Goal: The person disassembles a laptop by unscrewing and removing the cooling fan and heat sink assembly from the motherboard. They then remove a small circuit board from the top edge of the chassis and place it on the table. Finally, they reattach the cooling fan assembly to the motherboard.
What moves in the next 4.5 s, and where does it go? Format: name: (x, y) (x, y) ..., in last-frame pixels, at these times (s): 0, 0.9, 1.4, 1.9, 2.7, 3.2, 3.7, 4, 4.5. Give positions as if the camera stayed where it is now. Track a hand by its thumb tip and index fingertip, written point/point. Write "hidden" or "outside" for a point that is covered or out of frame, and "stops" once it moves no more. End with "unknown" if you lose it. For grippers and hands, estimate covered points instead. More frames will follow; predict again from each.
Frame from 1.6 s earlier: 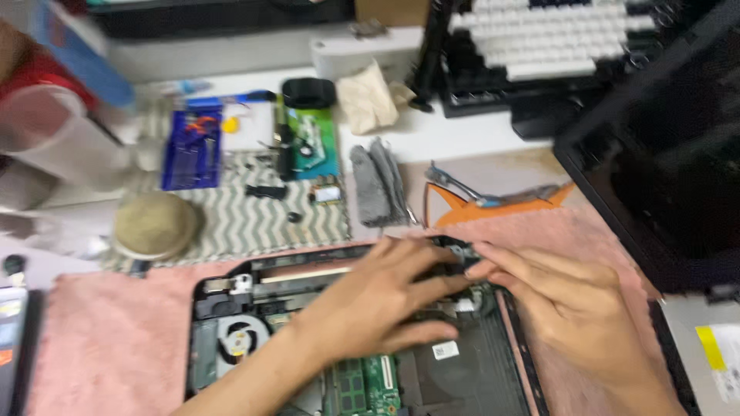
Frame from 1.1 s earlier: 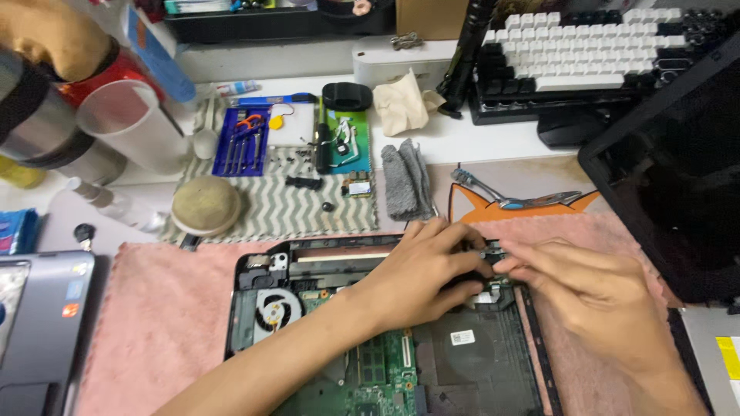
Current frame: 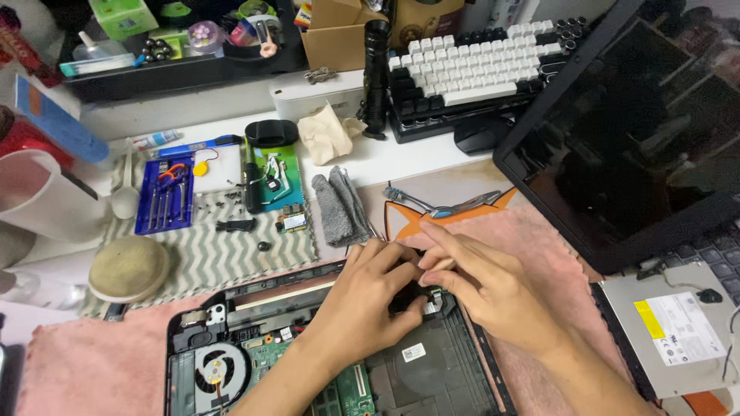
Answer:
small silver screwdriver: (443, 263) (435, 271) (461, 252) (464, 255) (486, 238) (456, 246) (455, 253) (464, 246) (482, 244)
left hand: (423, 299)/(420, 279) (429, 292)/(426, 278) (428, 284)/(420, 289) (426, 291)/(424, 273) (216, 193)/(214, 189) (348, 283)/(351, 271) (433, 300)/(425, 292) (430, 294)/(426, 299) (442, 292)/(445, 278)
right hand: (430, 275)/(423, 226) (435, 279)/(419, 251) (466, 253)/(459, 225) (468, 246)/(466, 220) (482, 231)/(492, 198) (460, 258)/(463, 219) (449, 261)/(448, 241) (459, 251)/(458, 232) (479, 235)/(485, 213)

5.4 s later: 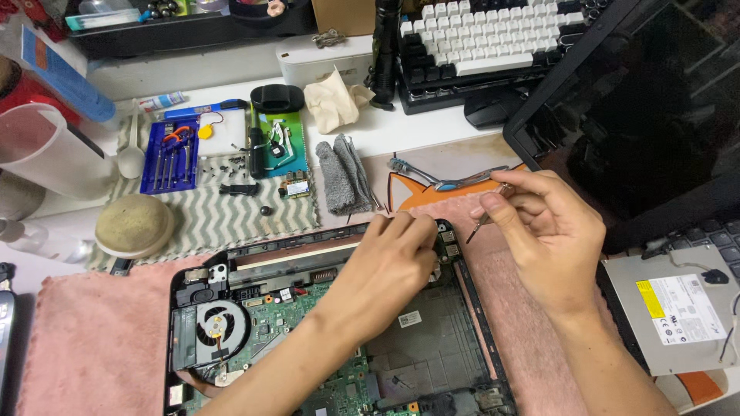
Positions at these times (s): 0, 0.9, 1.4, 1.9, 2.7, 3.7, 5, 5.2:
small silver screwdriver: (489, 210) (490, 212) (490, 215) (489, 214) (461, 215) (469, 211) (473, 213) (453, 239)
small green USB circuit board: (446, 247) (446, 247) (446, 247) (446, 247) (446, 247) (446, 247) (431, 247) (404, 270)
short white ribbon cable: (416, 278) (416, 278) (420, 281) (433, 280) hidden (270, 154) stops
left hand: (425, 261)/(414, 271) (408, 266)/(402, 257) (404, 293)/(386, 285) (416, 295)/(399, 295) (311, 201)/(317, 207) (419, 260)/(417, 247) (422, 264)/(416, 255) (392, 289)/(383, 289)
right hand: (490, 197)/(496, 178) (493, 197)/(500, 177) (490, 197)/(496, 177) (489, 199)/(495, 178) (459, 214)/(447, 203) (463, 211)/(453, 200) (476, 205)/(459, 192) (431, 254)/(417, 218)

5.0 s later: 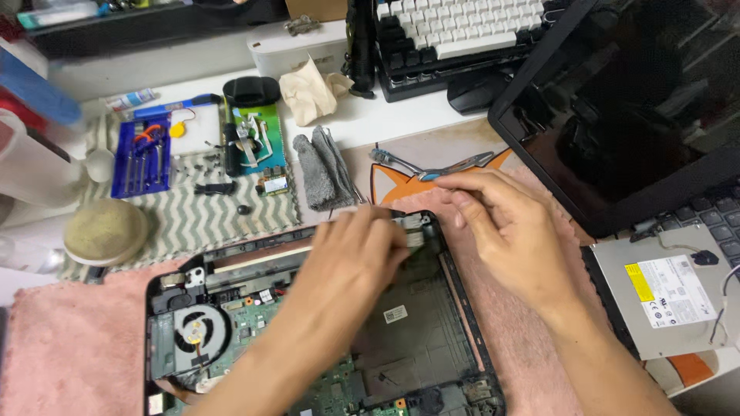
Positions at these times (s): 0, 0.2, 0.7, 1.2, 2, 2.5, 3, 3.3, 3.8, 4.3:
small silver screwdriver: (454, 202) (435, 230) (451, 263) (458, 292) (476, 261) (483, 260) (460, 253) (440, 259) (405, 249) (324, 255)
small green USB circuit board: (413, 239) (385, 264) (390, 274) (385, 275) (262, 205) (276, 200) stops
left hand: (403, 258)/(397, 248) (373, 284)/(363, 284) (363, 310)/(363, 267) (357, 293)/(362, 282) (254, 219)/(253, 210) (268, 221)/(266, 207) (246, 224)/(245, 207) (223, 265)/(225, 251) (251, 316)/(250, 280) (228, 331)/(211, 276)
right hand: (457, 193)/(440, 181) (412, 246)/(397, 209) (410, 271)/(402, 251) (398, 280)/(397, 257) (421, 251)/(416, 230) (425, 248)/(421, 227) (451, 220)/(451, 187) (455, 268)/(439, 201) (405, 259)/(382, 251) (314, 270)/(308, 273)

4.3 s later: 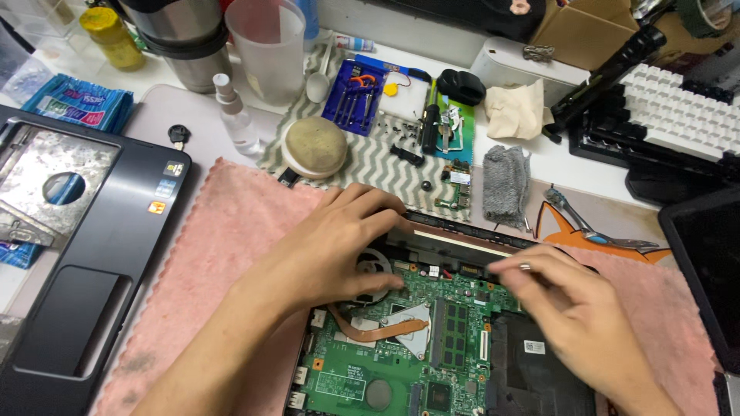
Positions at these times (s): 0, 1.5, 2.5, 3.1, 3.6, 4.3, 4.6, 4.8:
small silver screwdriver: (523, 268) (494, 269) hidden hidden hidden hidden hidden hidden
left hand: (400, 290)/(407, 235) (381, 229)/(378, 226) (441, 307)/(459, 298) (447, 300)/(453, 294) (464, 298)/(464, 295) (471, 304)/(482, 241) (473, 301)/(483, 227) (473, 300)/(484, 227)
right hand: (508, 277)/(489, 275) (485, 265)/(477, 241) outside/(454, 368) (463, 412)/(448, 379) (461, 415)/(450, 379) outside/(444, 386) outside/(447, 385) (448, 413)/(448, 390)

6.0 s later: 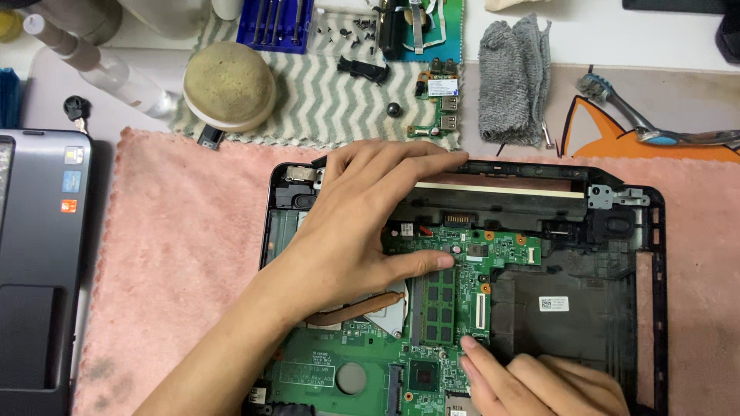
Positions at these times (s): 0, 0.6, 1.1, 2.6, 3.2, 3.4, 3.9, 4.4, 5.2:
green RAM module: (437, 307) (435, 293) (451, 312) (394, 100) (396, 105) stops
black plastic hinge cover: (363, 69) (363, 69) (363, 69) hidden hidden (361, 70) (364, 76) (354, 69) (246, 72)
left hand: (458, 264)/(464, 159) (449, 344)/(449, 255) (457, 382)/(457, 269) (394, 153)/(392, 72) (389, 150)/(383, 56) (352, 101)/(360, 53) (347, 89)/(342, 68) (317, 52)/(315, 51) (219, 89)/(205, 83)
right hand: (477, 358)/(465, 343) (487, 357)/(473, 352) (494, 349)/(479, 339) (496, 110)/(489, 75) (502, 119)/(505, 102) (493, 126)/(497, 109) (454, 129)/(435, 129) (445, 118)/(431, 136) (423, 103)/(379, 97)

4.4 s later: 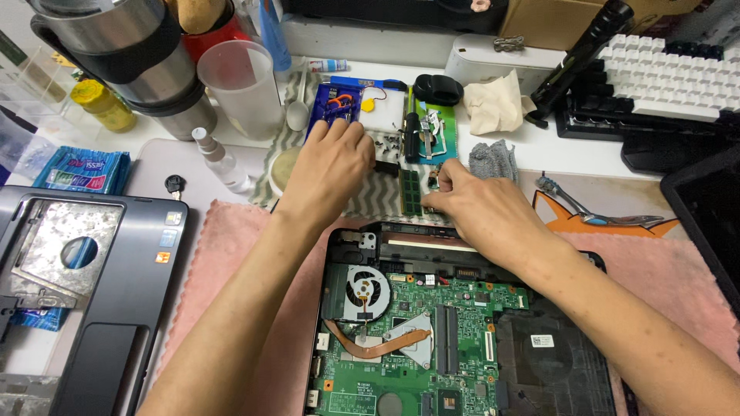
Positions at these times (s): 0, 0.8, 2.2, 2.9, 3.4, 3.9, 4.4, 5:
small silver screwdriver: hidden hidden (562, 241) (580, 285) (581, 282) (562, 285) (580, 277) (518, 289)
black plastic hinge cover: (385, 168) (318, 168) hidden (333, 140) stops
left hand: (360, 155)/(359, 155) (298, 177)/(290, 173) (327, 144)/(318, 142) (380, 268)/(384, 258) (365, 259)/(368, 250) (360, 256)/(363, 251) (348, 240)/(353, 235) (354, 250)/(354, 240)
right hand: (452, 203)/(441, 214) (436, 192)/(404, 187) (564, 252)/(545, 239) (580, 277)/(578, 244) (585, 277)/(607, 271) (563, 289)/(567, 277) (575, 268)/(567, 264) (512, 293)/(499, 274)

